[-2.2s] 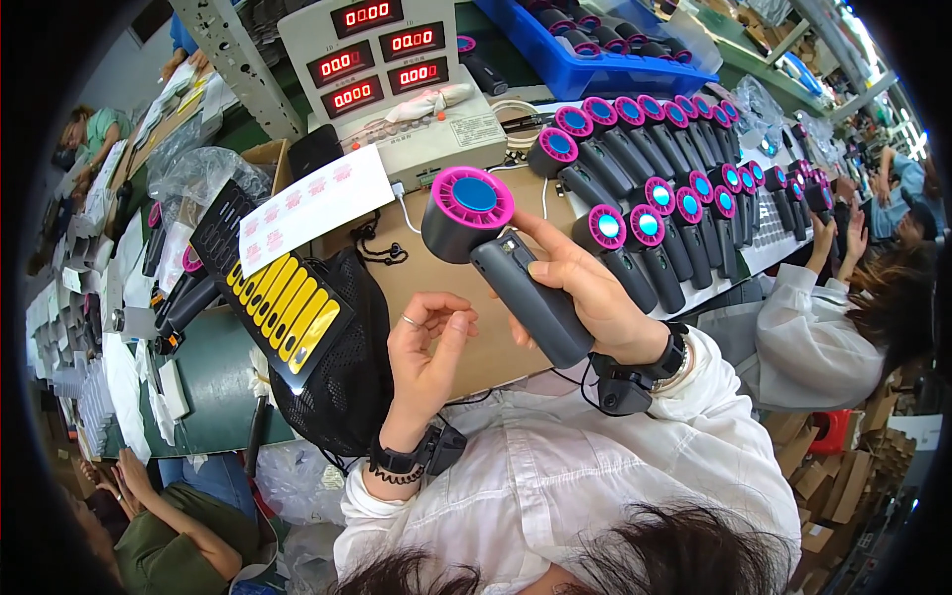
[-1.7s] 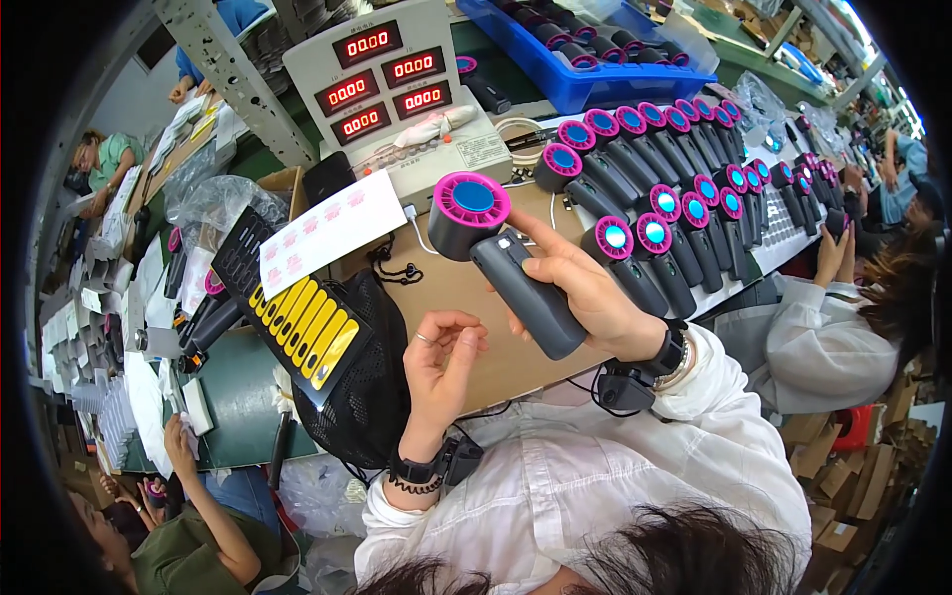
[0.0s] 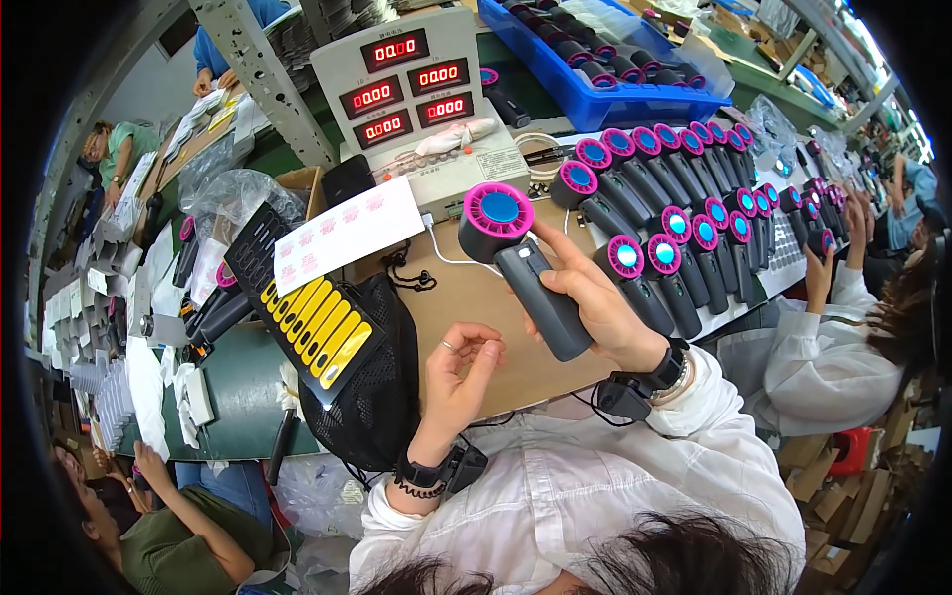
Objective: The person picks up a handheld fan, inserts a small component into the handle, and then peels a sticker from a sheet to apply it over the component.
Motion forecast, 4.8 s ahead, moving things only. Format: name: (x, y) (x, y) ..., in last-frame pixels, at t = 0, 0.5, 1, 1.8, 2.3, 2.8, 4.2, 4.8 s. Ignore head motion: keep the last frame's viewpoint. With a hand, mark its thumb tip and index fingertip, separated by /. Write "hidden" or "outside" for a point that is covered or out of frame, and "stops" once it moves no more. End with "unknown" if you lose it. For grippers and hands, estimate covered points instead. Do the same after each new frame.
gray handheld fan with pink rim: (521, 265) (519, 265) (522, 269) (489, 302) (468, 303) (468, 287) (362, 309) (364, 319)
right hand: (547, 277)/(528, 221) (545, 286)/(528, 218) (541, 285)/(530, 219) (514, 366)/(513, 259) (487, 396)/(502, 266) (502, 410)/(508, 274) (503, 376)/(479, 313) (485, 322)/(465, 307)

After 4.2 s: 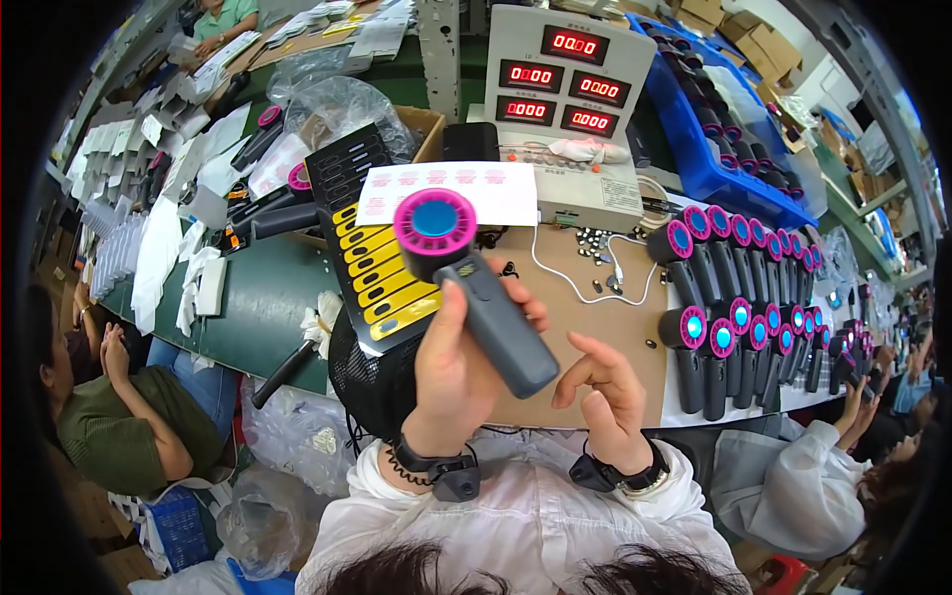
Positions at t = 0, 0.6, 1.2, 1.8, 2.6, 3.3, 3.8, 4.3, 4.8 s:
gray handheld fan with pink rim: (469, 280) (463, 289) (435, 290) (299, 316) (308, 320) (286, 354) (307, 340) (320, 333) (352, 327)
black and yellow sticker sheet: (375, 241) (375, 241) (375, 241) (379, 240) (399, 315) (372, 326) (408, 328) (417, 307) (436, 306)
black oblong sticker: hidden hidden hidden hidden (378, 273) (365, 310) (409, 308) (429, 292) (438, 296)
left hand: (441, 282)/(499, 262) (433, 288)/(493, 270) (399, 294)/(464, 271) (273, 322)/(313, 288) (275, 321)/(333, 290) (253, 357)/(295, 318) (271, 342)/(331, 305) (286, 333)/(350, 300) (321, 328)/(378, 298)
right hand: (575, 397)/(574, 330) (561, 338)/(547, 316) (535, 322)/(521, 297) (422, 268)/(417, 222) (484, 382)/(448, 304) (409, 298)/(394, 224) (448, 314)/(427, 248) (480, 295)/(471, 239) (450, 305)/(428, 287)

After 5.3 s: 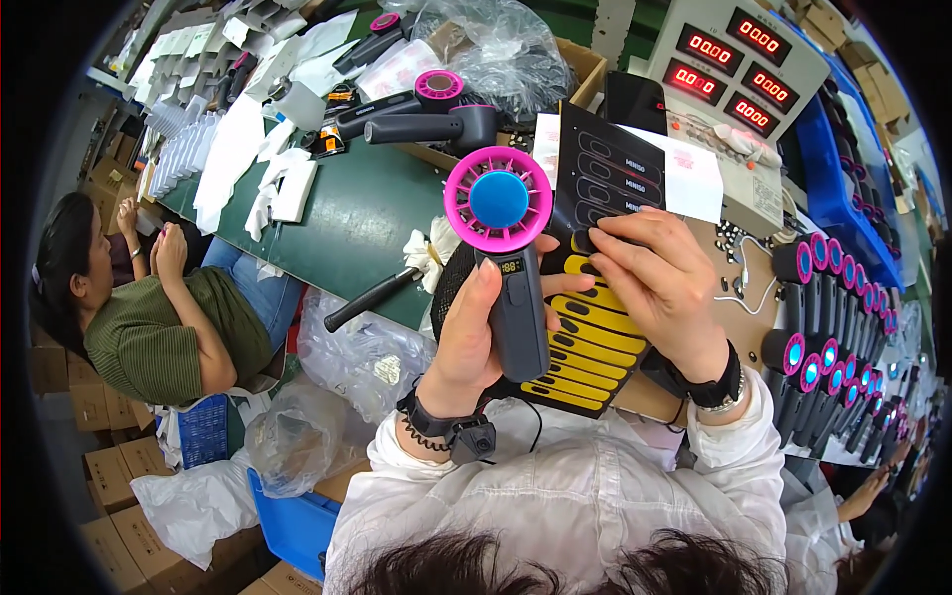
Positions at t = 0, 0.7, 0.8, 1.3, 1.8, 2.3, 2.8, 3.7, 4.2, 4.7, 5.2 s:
gray handheld fan with pink rim: (507, 257) (515, 254) (517, 251) (500, 244) (451, 193) (540, 240) (662, 263) (657, 276) stops
black and yellow sticker sheet: (592, 268) (596, 278) (596, 276) (604, 284) (562, 219) (606, 229) (573, 212) stops
black oblong sticker: (586, 241) (597, 215) (595, 212) (677, 190) (711, 209) (735, 273) (744, 343) (684, 309) stops
left hand: (480, 255)/(536, 228) (491, 246)/(546, 228) (489, 242)/(546, 226) (467, 229)/(536, 217) (419, 183)/(476, 168) (475, 230)/(587, 209) (601, 249)/(691, 230) (612, 303)/(682, 230) (617, 304)/(681, 227) stops
right hand: (608, 258)/(604, 236) (621, 235)/(618, 229) (623, 228)/(619, 222) (684, 170)/(666, 161) (735, 195)/(712, 173) (747, 278)/(736, 237) (749, 354)/(754, 337) (698, 339)/(716, 319) (695, 338)/(715, 317) unknown

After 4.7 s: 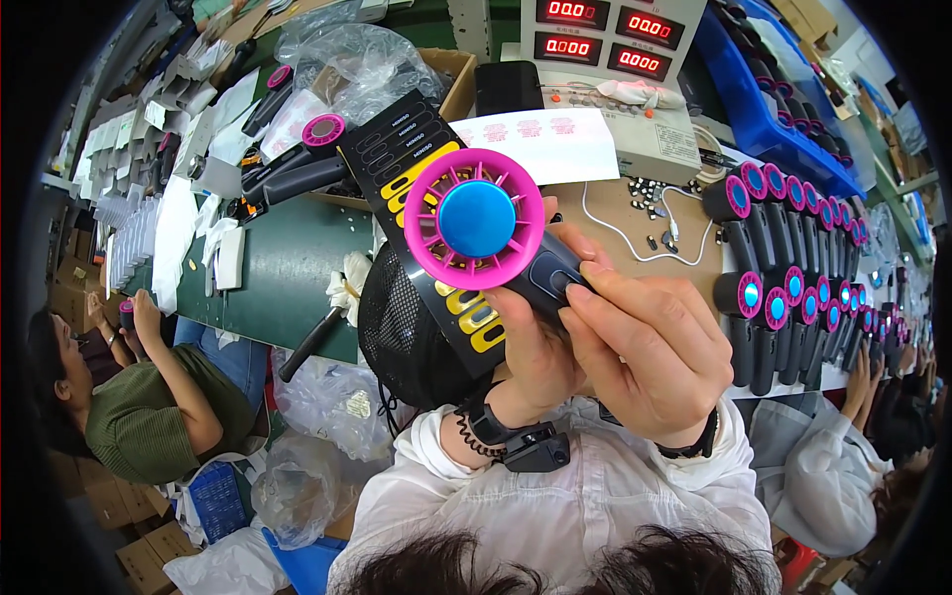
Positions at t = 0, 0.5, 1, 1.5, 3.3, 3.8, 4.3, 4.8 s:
gray handheld fan with pink rim: (522, 260) (524, 257) (516, 263) (515, 263) hidden (492, 271) (498, 262) (496, 249)
black oblong sticker: (563, 282) (563, 281) hidden hidden (541, 296) (527, 288) (547, 282) (541, 272)

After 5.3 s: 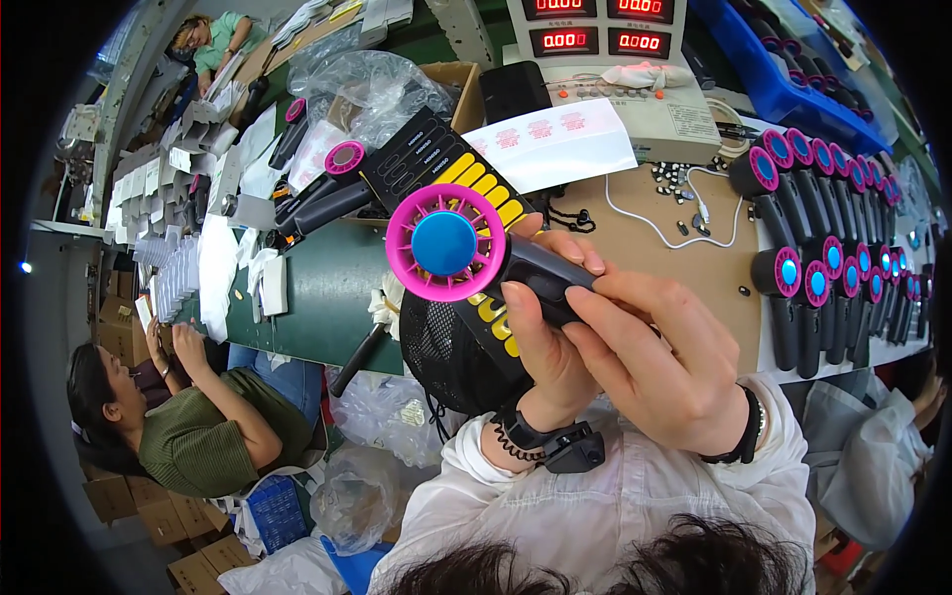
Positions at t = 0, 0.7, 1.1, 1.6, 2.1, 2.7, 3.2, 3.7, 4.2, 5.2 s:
gray handheld fan with pink rim: (504, 263) (509, 274) (515, 268) (521, 261) (527, 255) (547, 251) (550, 253) stops
black oblong sticker: (559, 287) (575, 310) (576, 308) (583, 304) (572, 287) (662, 238) (664, 254) (608, 297) (599, 295) (595, 296)
left hand: (520, 286)/(545, 220) (456, 316)/(545, 219) unknown
right hand: (592, 321)/(588, 289) (595, 335)/(578, 308) (593, 335)/(579, 310) (600, 332)/(591, 305) (602, 316)/(594, 287) (691, 276)/(677, 232) (677, 290)/(675, 251) (616, 334)/(624, 297) (608, 332)/(615, 294) (606, 331)/(608, 295)

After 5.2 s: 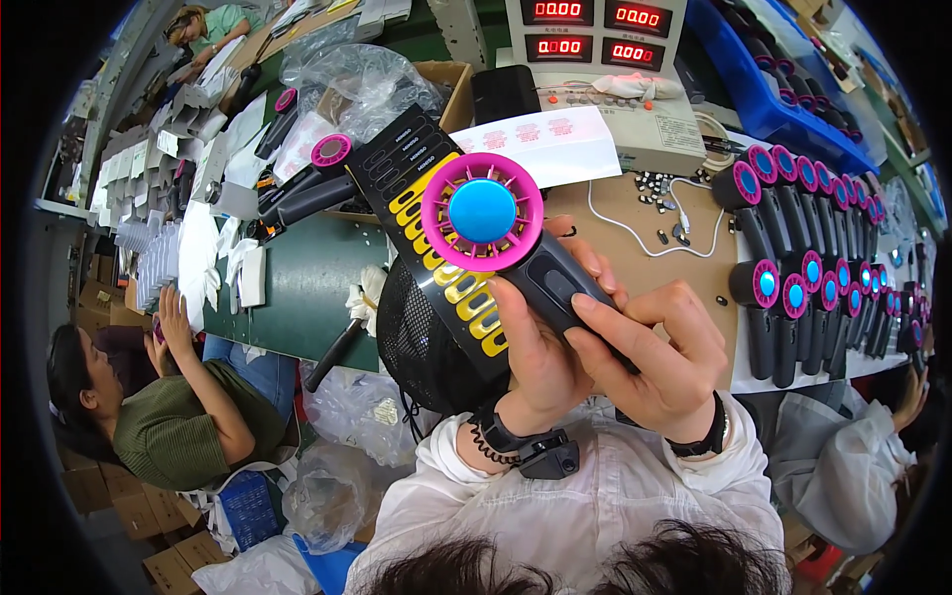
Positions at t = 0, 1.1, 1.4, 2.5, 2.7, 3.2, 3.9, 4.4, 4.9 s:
gray handheld fan with pink rim: (530, 260) (528, 262) (528, 262) (525, 268) (524, 269) (522, 268) (519, 258) (506, 254) (503, 258)
black oblong sticker: (574, 299) (574, 301) (573, 301) (569, 310) (567, 311) (564, 309) (560, 300) (555, 299) (546, 303)
left hand: (477, 281)/(566, 217) (475, 283)/(567, 219) (477, 282)/(565, 220) (480, 294)/(567, 219) (513, 293)/(565, 221) (539, 294)/(560, 225) (541, 288)/(555, 219) (535, 288)/(541, 212) (542, 306)/(537, 216)
right hand: (584, 334)/(588, 298) (578, 335)/(589, 315) (579, 334)/(590, 315) (576, 345)/(587, 328) (575, 346)/(585, 329) (570, 343)/(581, 328) (568, 336)/(577, 314) (580, 349)/(580, 317) (575, 351)/(569, 318)

